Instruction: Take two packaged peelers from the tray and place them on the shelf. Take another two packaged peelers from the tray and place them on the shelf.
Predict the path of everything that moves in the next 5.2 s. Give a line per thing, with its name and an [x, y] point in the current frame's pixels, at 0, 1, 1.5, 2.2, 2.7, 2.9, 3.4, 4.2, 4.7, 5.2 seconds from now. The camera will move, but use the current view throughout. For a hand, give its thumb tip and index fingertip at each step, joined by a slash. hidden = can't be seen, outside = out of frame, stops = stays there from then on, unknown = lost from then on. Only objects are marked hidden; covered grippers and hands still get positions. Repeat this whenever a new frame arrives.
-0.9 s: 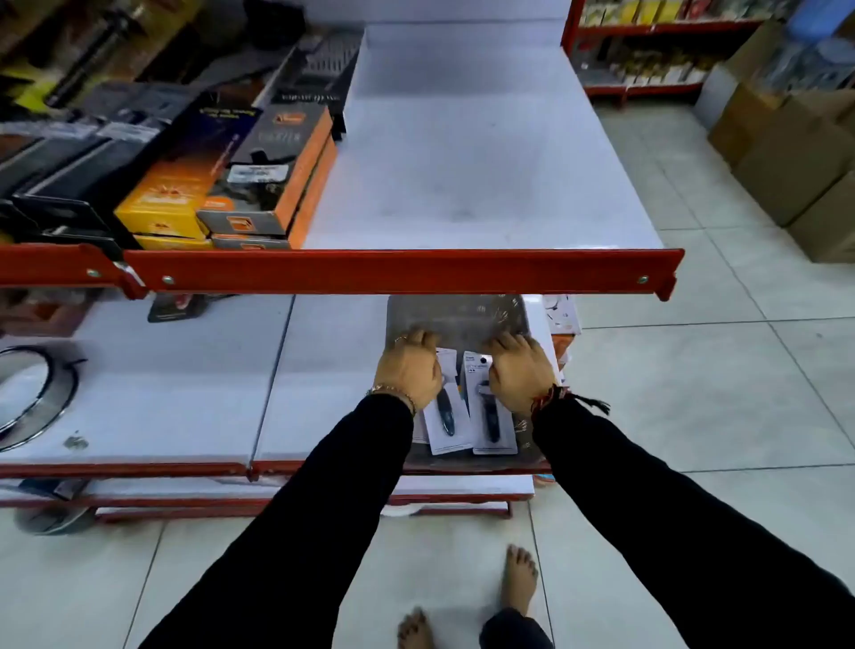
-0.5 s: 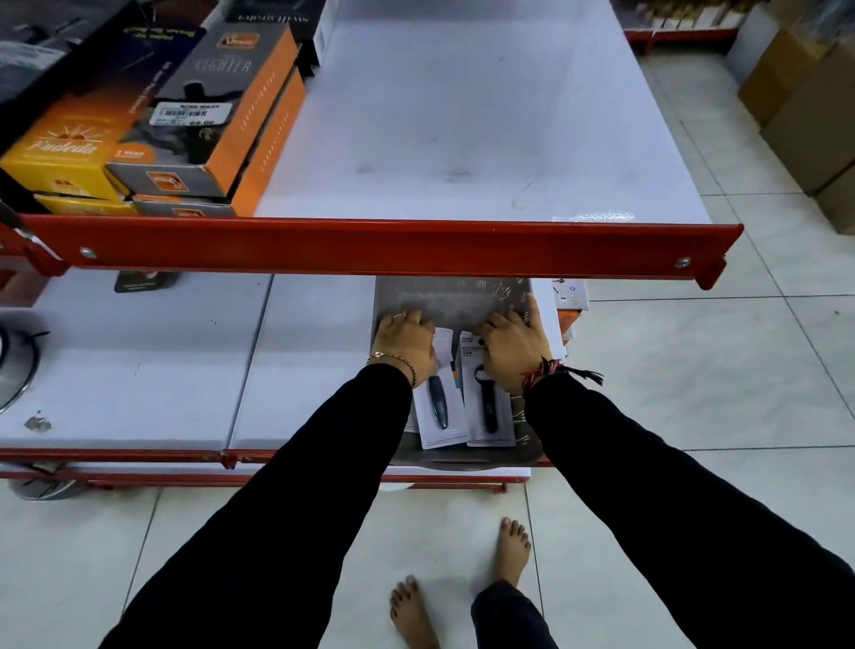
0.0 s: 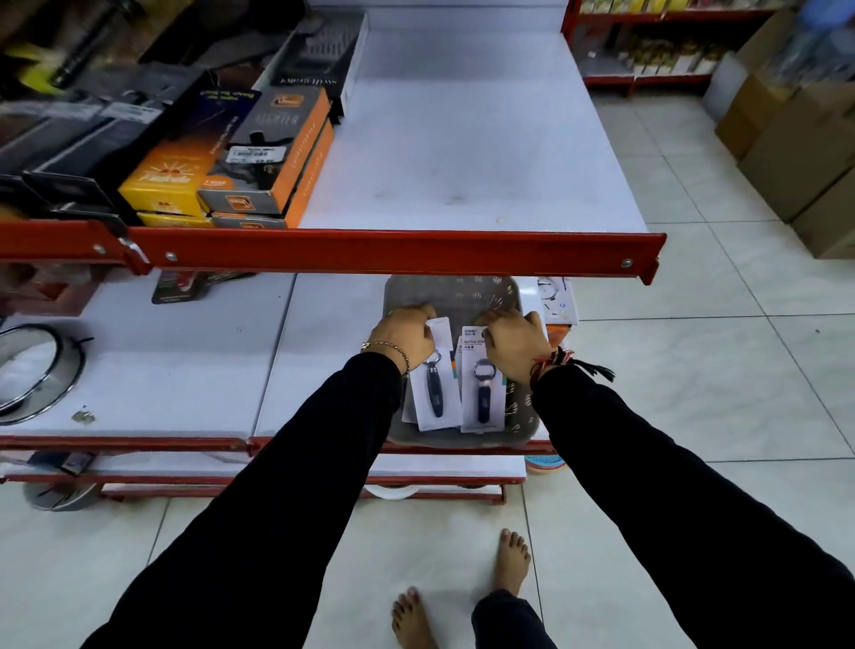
packaged peeler with dark tapered handle: [434, 377] [389, 181] [386, 155] [395, 198] [386, 184] stops
packaged peeler with dark straight handle: [484, 381] [537, 183] [466, 146] [460, 193] stops
packaged peeler with white handle: hidden [468, 390] [468, 390] [468, 390] [468, 390] [468, 390] [468, 386] [470, 389] [467, 386] [501, 389]
left hand: [419, 329]/[426, 318] [336, 48]/[371, 2] [368, 87]/[375, 42] [386, 139]/[390, 121] [404, 215]/[415, 198] [421, 312]/[431, 296] [429, 352]/[429, 333] [417, 350]/[432, 328] [414, 352]/[426, 335] [410, 363]/[425, 320]
right hand: [496, 337]/[479, 320] [601, 29]/outside [481, 69]/[469, 60] [450, 112]/[458, 62] [468, 240]/[481, 211] [467, 346]/[479, 326] [483, 356]/[485, 338] [476, 356]/[482, 345] [478, 340]/[471, 333] [545, 342]/[520, 312]

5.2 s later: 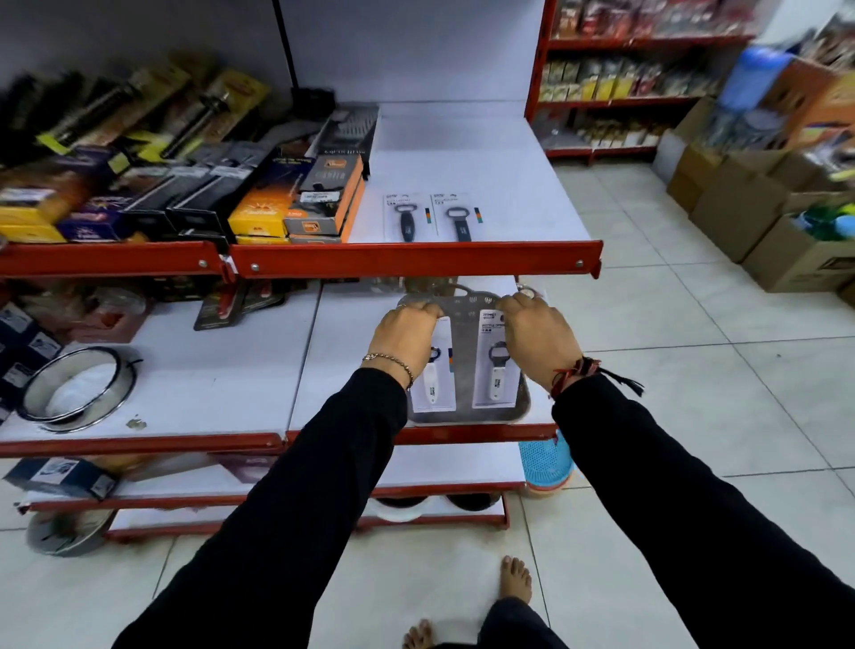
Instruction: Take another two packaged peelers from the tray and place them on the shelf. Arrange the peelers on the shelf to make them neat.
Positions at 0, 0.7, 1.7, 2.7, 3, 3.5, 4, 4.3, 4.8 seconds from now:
packaged peeler with dark tapered handle: [406, 219] [406, 219] [406, 219] [406, 201] [406, 191] [415, 160] [519, 59] stops
packaged peeler with dark straight handle: [460, 219] hidden hidden [460, 192] [456, 189] [460, 184] [484, 178] [484, 178] hidden
packaged peeler with white handle: [433, 365] [498, 163] [504, 224] hidden hidden hidden hidden [501, 216] [502, 214]
packaged peeler with white handle: [497, 361] [585, 118] [565, 184] hidden hidden hidden [594, 97] [594, 97] [636, 99]
left hand: [427, 344]/[437, 313] [492, 112]/[506, 72] [493, 194]/[501, 183] [410, 220]/[410, 205] [409, 220]/[406, 203] [410, 219]/[407, 205] [415, 204]/[412, 181] [493, 205]/[488, 175] [523, 232]/[509, 200]
right hand: [526, 321]/[507, 302] [620, 66]/[605, 48] [555, 181]/[539, 166] [460, 224]/[446, 202] [451, 222]/[439, 196] [461, 230]/[442, 201] [470, 215]/[452, 179] [539, 201]/[517, 168] [559, 224]/[541, 198]

